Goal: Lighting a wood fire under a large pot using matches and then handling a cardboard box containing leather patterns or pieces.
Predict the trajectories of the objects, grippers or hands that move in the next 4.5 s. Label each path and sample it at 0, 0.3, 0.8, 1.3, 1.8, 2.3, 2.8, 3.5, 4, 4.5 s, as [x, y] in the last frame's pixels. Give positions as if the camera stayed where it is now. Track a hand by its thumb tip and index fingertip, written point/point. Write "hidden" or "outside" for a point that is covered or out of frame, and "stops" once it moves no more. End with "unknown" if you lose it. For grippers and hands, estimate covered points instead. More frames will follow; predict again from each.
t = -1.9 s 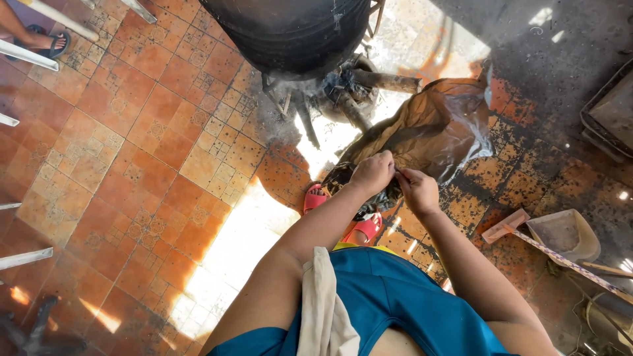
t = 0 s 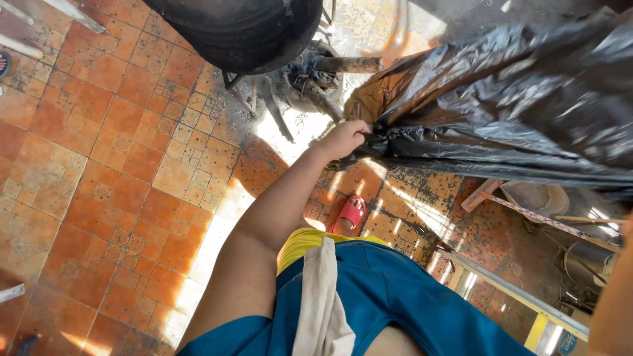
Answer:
black plastic bag: [485, 114] [444, 142] [338, 164] [273, 184] [234, 200] [251, 217] [258, 217] [244, 198] [263, 222] [247, 227]
left hand: [361, 138]/[368, 136] [359, 149]/[355, 151] [292, 167]/[284, 179] [241, 160]/[240, 167] [257, 199]/[255, 206] [261, 205]/[260, 203] [268, 215]/[265, 214] [256, 234]/[252, 219] [245, 239]/[242, 240] [239, 230]/[234, 229]

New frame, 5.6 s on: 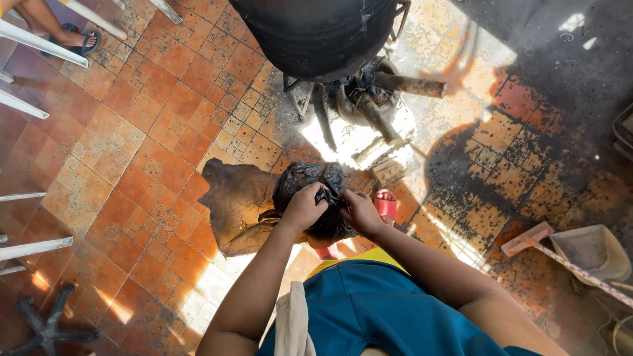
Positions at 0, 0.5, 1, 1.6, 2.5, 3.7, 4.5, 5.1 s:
black plastic bag: [287, 200] [318, 163] [328, 177] [335, 210] [516, 221] [469, 190] stops
left hand: [323, 201]/[325, 191] [334, 177]/[328, 173] [320, 192]/[313, 192] [315, 208]/[310, 207] [329, 283]/[325, 276] [277, 254]/[279, 253] [145, 91]/[144, 91] outside
right hand: [338, 210]/[339, 202] [338, 186]/[342, 185] [330, 196]/[326, 198] [341, 220]/[339, 220] [570, 230]/[586, 222] [391, 191]/[387, 185] [63, 46]/[46, 34] outside

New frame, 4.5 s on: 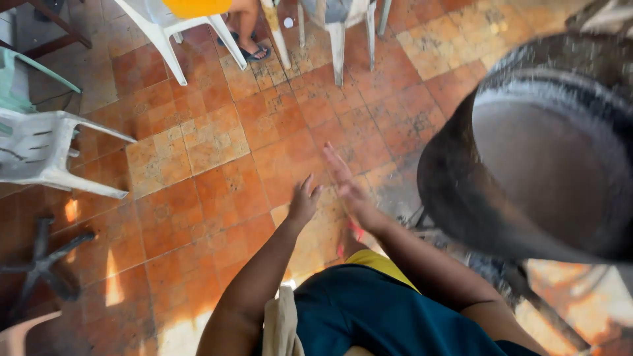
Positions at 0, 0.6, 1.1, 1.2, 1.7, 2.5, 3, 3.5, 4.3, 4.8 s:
small matchbox: hidden hidden outside outside outside [320, 192] [275, 351] outside outside outside
left hand: [324, 188]/[317, 180] [390, 71]/[402, 40] outside outside outside [323, 161]/[330, 171] [280, 175]/[273, 175] outside outside outside
right hand: [345, 190]/[324, 155] [393, 11]/[371, 29] outside/[376, 13] [366, 15]/[368, 34] [363, 34]/[367, 48] [321, 198]/[331, 200] outside/[283, 349] outside outside outside

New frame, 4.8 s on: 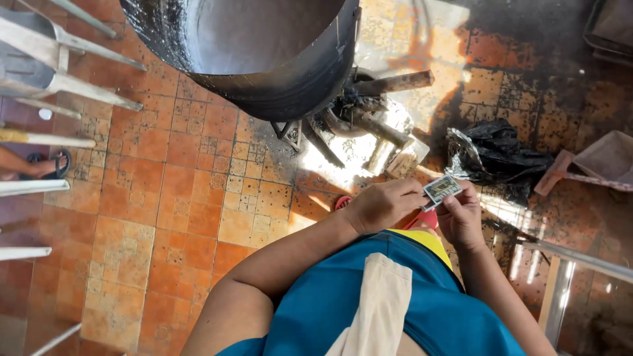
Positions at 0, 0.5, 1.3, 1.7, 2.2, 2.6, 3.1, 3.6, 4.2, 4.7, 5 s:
small matchbox: [441, 190] [441, 128] [378, 87] [384, 107] [421, 97] [410, 103] [397, 106] [393, 106] [393, 108] [400, 108] [404, 102]
wooden matchstick: hidden hidden hidden hidden hidden hidden hidden [375, 104] [392, 108] [364, 108] [354, 108]
left hand: [421, 205]/[423, 201] [424, 140]/[420, 143] [369, 96]/[370, 98] [379, 104]/[381, 103] [347, 107]/[354, 105] [341, 97]/[345, 96] [348, 90]/[347, 88] [375, 113]/[376, 108] [389, 106]/[391, 103] [361, 103]/[363, 101] [353, 111]/[354, 108]
right hand: [446, 195]/[453, 190] [438, 133]/[444, 122] [378, 88]/[377, 76] [384, 104]/[376, 93] [421, 100]/[418, 87] [412, 103]/[407, 92] [400, 110]/[397, 100] [399, 112]/[392, 103] [400, 112]/[391, 105] [406, 111]/[397, 103] [409, 108]/[402, 99]

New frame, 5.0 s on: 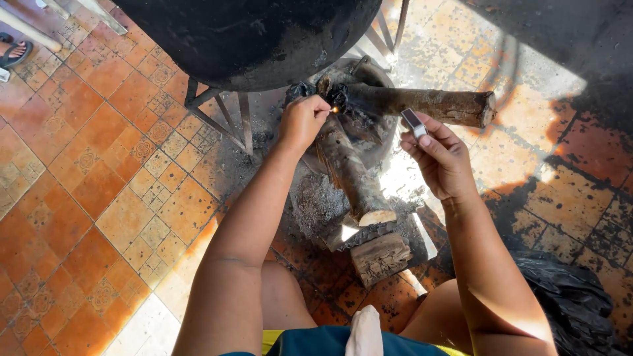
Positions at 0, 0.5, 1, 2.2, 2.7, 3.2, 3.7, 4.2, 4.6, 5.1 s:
small matchbox: [413, 123] [418, 122] [419, 124] [418, 125] [418, 126] [418, 126] [420, 126] [419, 125] [438, 137] [434, 138]
left hand: [327, 115]/[329, 110] [332, 119]/[331, 118] [332, 116]/[331, 118] [332, 115]/[331, 117] [331, 116]/[329, 116] [332, 115]/[330, 114] [333, 116]/[329, 114] [324, 115]/[322, 111] [271, 125]/[269, 122] [269, 182]/[271, 180]
right hand: [421, 140]/[416, 119] [424, 140]/[422, 119] [424, 142]/[422, 120] [423, 143]/[421, 122] [423, 143]/[420, 121] [423, 143]/[421, 121] [424, 143]/[422, 121] [425, 143]/[422, 121] [439, 140]/[432, 108] [430, 144]/[433, 128]

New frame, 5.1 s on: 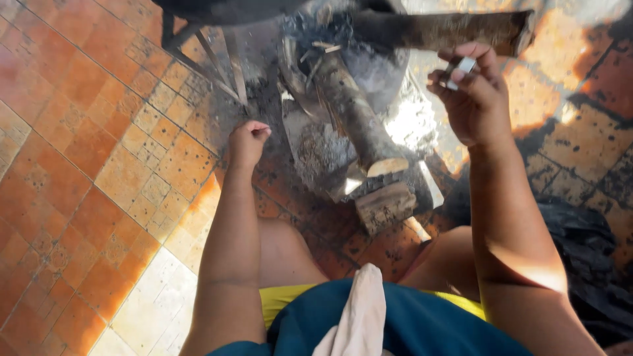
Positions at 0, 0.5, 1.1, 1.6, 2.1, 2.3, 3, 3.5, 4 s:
small matchbox: [459, 72] [477, 71] [515, 62] [510, 65] [540, 63] [527, 65] [543, 67] stops
short split piece of firewood: [348, 185] [356, 185] [350, 179] [317, 173] [368, 177] stops
long round log with charred end: [445, 32] [445, 32] [445, 32] [445, 32] [445, 32] [445, 32] [452, 32] [455, 35] [464, 36]
left hand: [268, 134]/[270, 132] [354, 183]/[351, 174] [334, 198]/[329, 163] [300, 194]/[302, 165] [313, 146]/[310, 152] [263, 77]/[266, 68] [295, 47]/[297, 35] [342, 10]/outside [355, 26]/[369, 29]
right hand: [454, 80]/[459, 60] [484, 64]/[483, 56] [526, 44]/[526, 35] [525, 40]/[524, 42] [559, 38]/[558, 42] [546, 40]/[544, 44] [558, 44]/[554, 46] [559, 39]/[551, 38] [557, 39]/[554, 35]

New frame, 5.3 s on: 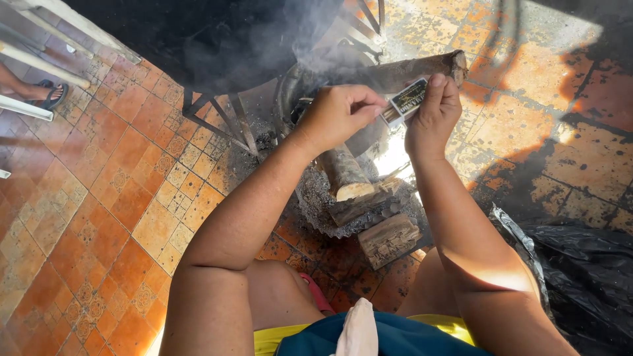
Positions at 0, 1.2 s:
small matchbox: [407, 100] [373, 94]
left hand: [379, 112]/[384, 108] [361, 74]/[366, 53]
right hand: [441, 77]/[422, 92] [370, 109]/[373, 77]

